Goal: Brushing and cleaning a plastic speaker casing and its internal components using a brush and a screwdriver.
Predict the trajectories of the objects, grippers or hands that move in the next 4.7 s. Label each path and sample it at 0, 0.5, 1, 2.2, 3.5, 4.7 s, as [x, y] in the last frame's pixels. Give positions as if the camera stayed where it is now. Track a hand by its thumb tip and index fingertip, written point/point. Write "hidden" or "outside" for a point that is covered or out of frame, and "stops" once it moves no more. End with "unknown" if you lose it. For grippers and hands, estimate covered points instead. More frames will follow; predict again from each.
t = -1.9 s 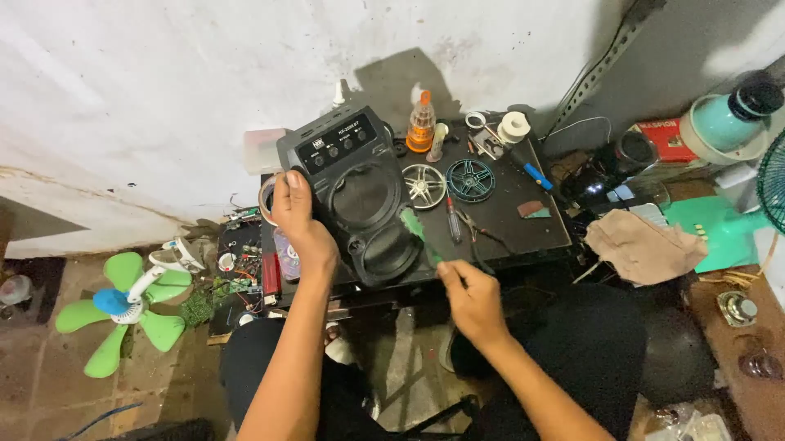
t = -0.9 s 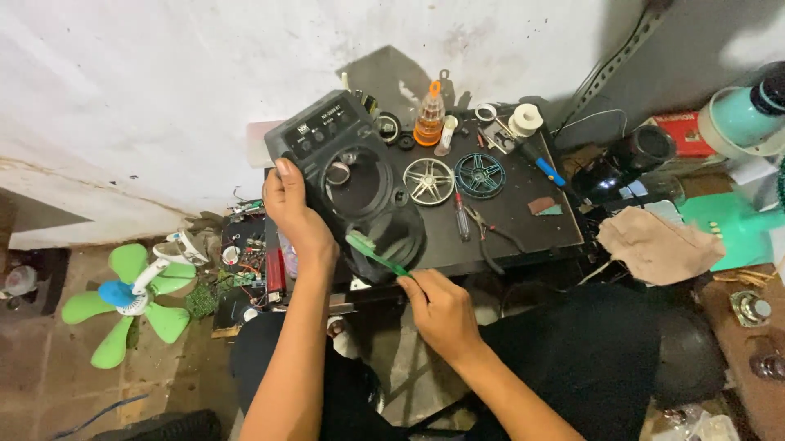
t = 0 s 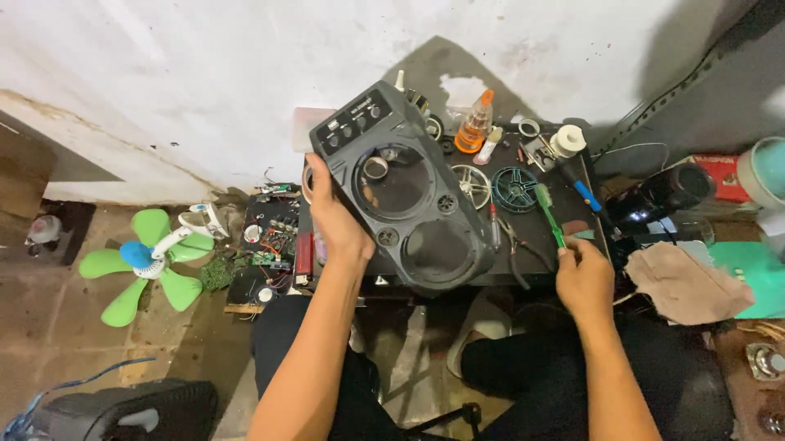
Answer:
black plastic speaker casing: [402, 186] [391, 182] [414, 194] [448, 228] [445, 222] [443, 221]
screwdriver with clear and red handle: [494, 225] [494, 225] [495, 218] [483, 283] [474, 266] [465, 291]
left hand: [294, 143]/[346, 169] [303, 154]/[327, 138] [321, 156]/[357, 144] [389, 173]/[397, 174] [379, 173]/[400, 186] [372, 184]/[390, 196]
right hand: [562, 251]/[564, 243] [554, 247]/[566, 234] [490, 232]/[501, 226] [484, 292]/[481, 274] [461, 270]/[465, 255] [444, 292]/[449, 274]

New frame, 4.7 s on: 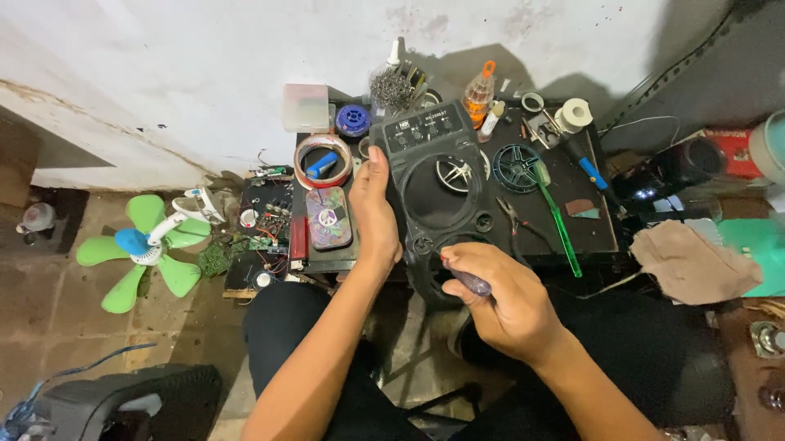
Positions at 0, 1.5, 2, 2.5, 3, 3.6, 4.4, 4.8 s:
black plastic speaker casing: [442, 202] [435, 198] [433, 197] [417, 187] [414, 185] [405, 200] [395, 242] [395, 250]
screwdriver with clear and red handle: [464, 277] [455, 283] [455, 272] [481, 298] [563, 306] [515, 264] [455, 327] [454, 324]
left hand: [366, 165]/[386, 177] [354, 155]/[374, 149] [363, 152]/[362, 139] [340, 148]/[364, 134] [319, 146]/[368, 164] [319, 149]/[364, 153] [336, 152]/[436, 147] [361, 156]/[439, 171]
right hand: [441, 277]/[447, 259] [433, 286]/[446, 270] [438, 285]/[444, 259] [457, 309]/[467, 286] [562, 305]/[562, 283] [477, 299]/[488, 258] [462, 293]/[458, 295] [459, 293]/[464, 301]

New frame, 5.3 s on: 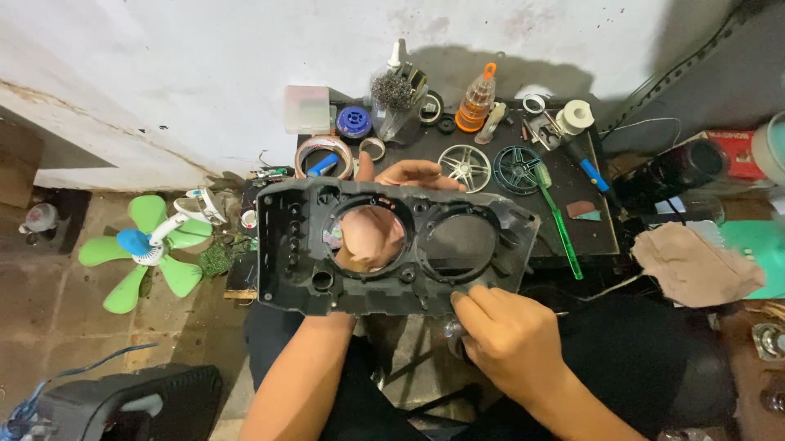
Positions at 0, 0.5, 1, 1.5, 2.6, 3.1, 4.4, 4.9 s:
black plastic speaker casing: [395, 247] [380, 216] [486, 159] [472, 165] [462, 199] [461, 199] [456, 199] [455, 201]
screwdriver with clear and red handle: [453, 328] [473, 325] [555, 228] [561, 235] [518, 239] [505, 244] [502, 253] [509, 257]
left hand: [365, 154]/[438, 171] [374, 156]/[443, 162] [434, 177]/[441, 164] [403, 164]/[419, 175] [426, 178]/[423, 189] stops
right hand: [467, 301]/[462, 307] [449, 315]/[456, 310] [540, 235]/[524, 225] [546, 219]/[528, 221] [497, 234]/[506, 227] [477, 241]/[490, 232] [474, 242]/[484, 237] [479, 251]/[490, 244]

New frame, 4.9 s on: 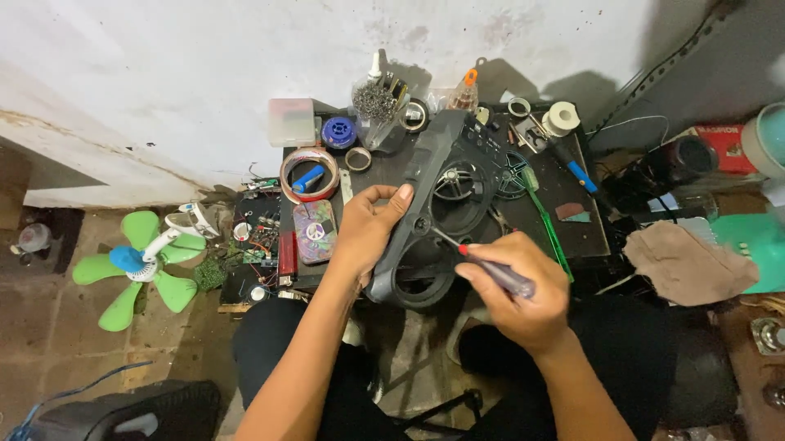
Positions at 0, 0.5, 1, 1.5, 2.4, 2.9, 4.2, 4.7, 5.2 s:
black plastic speaker casing: [438, 208] [437, 207] [438, 207] [439, 206] [440, 209] [439, 213] [251, 117] [240, 116] [250, 118]
green toothbrush: [548, 224] [548, 224] [548, 224] [548, 224] [548, 224] [548, 224] [548, 224] [567, 209] [424, 203]
screwdriver with clear and red handle: [487, 266] [472, 266] [479, 264] [508, 252] [489, 254] [497, 262] [507, 217] [505, 228] [505, 228]
left hand: [404, 189]/[402, 201] [404, 189]/[401, 200] [406, 192]/[403, 203] [404, 192]/[399, 200] [406, 192]/[404, 203] [412, 191]/[407, 207] [230, 128]/[263, 127] [240, 168]/[261, 163] [210, 197]/[229, 186]
right hand: [457, 261]/[468, 253] [442, 260]/[451, 252] [449, 252]/[458, 248] [490, 234]/[493, 241] [455, 245]/[470, 238] [469, 257]/[484, 247] [504, 237]/[514, 231] [561, 227]/[566, 216] [459, 212]/[456, 200]

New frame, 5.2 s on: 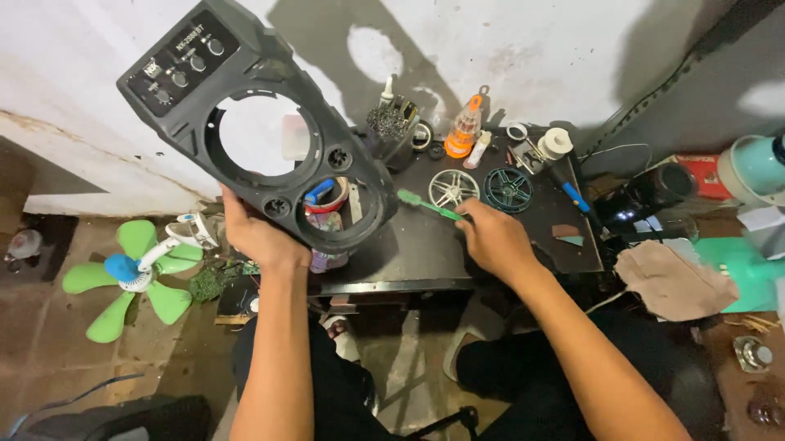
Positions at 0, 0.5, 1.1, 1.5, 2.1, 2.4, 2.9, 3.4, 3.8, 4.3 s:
black plastic speaker casing: [264, 132] [266, 137] [266, 139] [271, 155] [279, 149] [284, 146] [296, 149] [292, 148] [293, 147] [303, 146]
green toothbrush: [449, 213] [492, 272] [427, 292] [464, 301] [435, 265] [435, 272] [427, 267] [415, 268] [419, 264] [451, 283]
left hand: [221, 207]/[239, 197] [223, 188]/[249, 170] [219, 190]/[244, 169] [217, 197]/[249, 188] [240, 192]/[271, 206] [247, 188]/[277, 203] [256, 188]/[285, 203] [258, 188]/[286, 203] [260, 187]/[287, 205] [264, 185]/[294, 200]
right hand: [462, 228]/[459, 216] [522, 288]/[519, 281] [444, 292]/[444, 299] [467, 289]/[469, 296] [444, 278]/[440, 282] [453, 288]/[439, 279] [444, 280]/[440, 283] [438, 282]/[433, 293] [434, 276]/[429, 282] [449, 302]/[440, 302]

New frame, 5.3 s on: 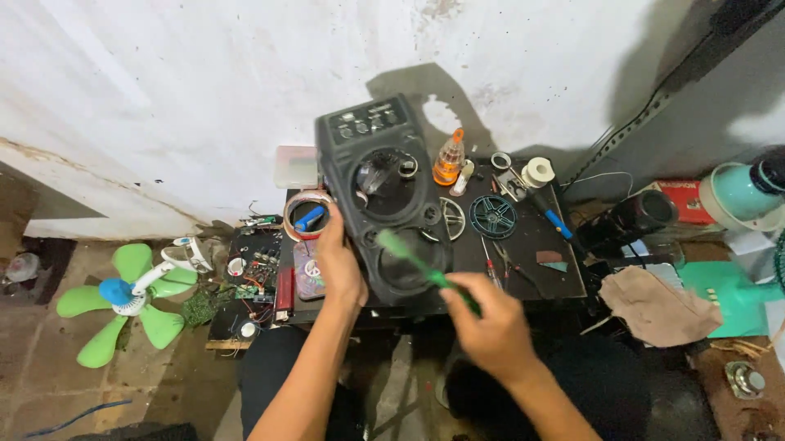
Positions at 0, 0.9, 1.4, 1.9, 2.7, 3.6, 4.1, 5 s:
black plastic speaker casing: [386, 198] [408, 216] [401, 217] [402, 211] [405, 220] [411, 214] [413, 218] [403, 217]
green toothbrush: [432, 274] [432, 274] [428, 284] [430, 291] [432, 303] [444, 301] [452, 302] [455, 288]
left hand: [330, 206]/[361, 198] [356, 209]/[349, 242] [348, 216]/[363, 208] [348, 215]/[346, 240] [350, 215]/[346, 253] [357, 213]/[355, 250] [358, 214]/[356, 250] [348, 211]/[372, 231]
right hand: [446, 296]/[447, 281] [446, 297]/[444, 279] [440, 304]/[439, 288] [449, 313]/[442, 305] [450, 322]/[441, 317] [457, 325]/[458, 311] [465, 325]/[465, 319] [459, 301]/[457, 300]

